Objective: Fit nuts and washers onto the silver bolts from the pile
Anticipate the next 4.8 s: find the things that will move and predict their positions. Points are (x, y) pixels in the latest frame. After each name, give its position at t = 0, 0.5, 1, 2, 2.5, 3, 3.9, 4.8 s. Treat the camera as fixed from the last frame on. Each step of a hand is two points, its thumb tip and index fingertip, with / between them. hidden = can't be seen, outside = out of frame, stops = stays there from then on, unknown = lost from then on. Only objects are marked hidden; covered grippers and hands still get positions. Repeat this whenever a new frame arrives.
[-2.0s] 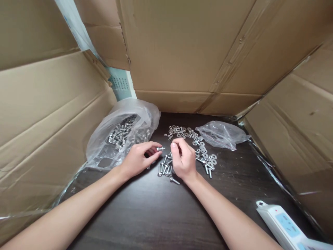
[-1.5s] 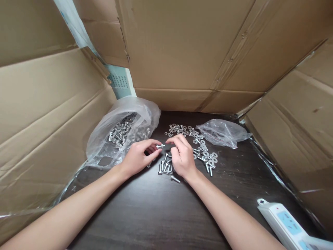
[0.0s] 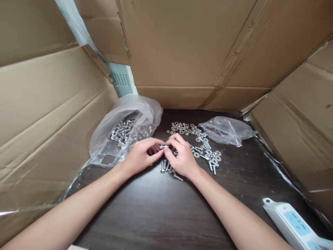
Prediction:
left hand: (164, 150)/(165, 146) (164, 150)/(166, 145) (162, 145)/(161, 141) (164, 149)/(164, 145) stops
right hand: (166, 148)/(165, 149) (168, 149)/(165, 147) (170, 148)/(162, 141) (168, 143)/(167, 149) stops

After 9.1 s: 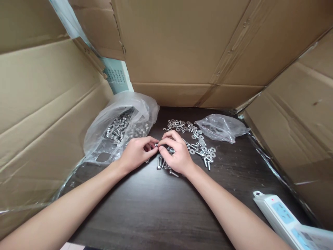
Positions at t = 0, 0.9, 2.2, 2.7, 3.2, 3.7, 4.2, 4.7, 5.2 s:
right hand: (161, 145)/(159, 148) (162, 145)/(161, 145) (162, 144)/(163, 148) (162, 145)/(161, 146) (164, 142)/(163, 146) (164, 144)/(163, 148) (163, 145)/(163, 148) (163, 146)/(166, 149) (164, 145)/(167, 148)

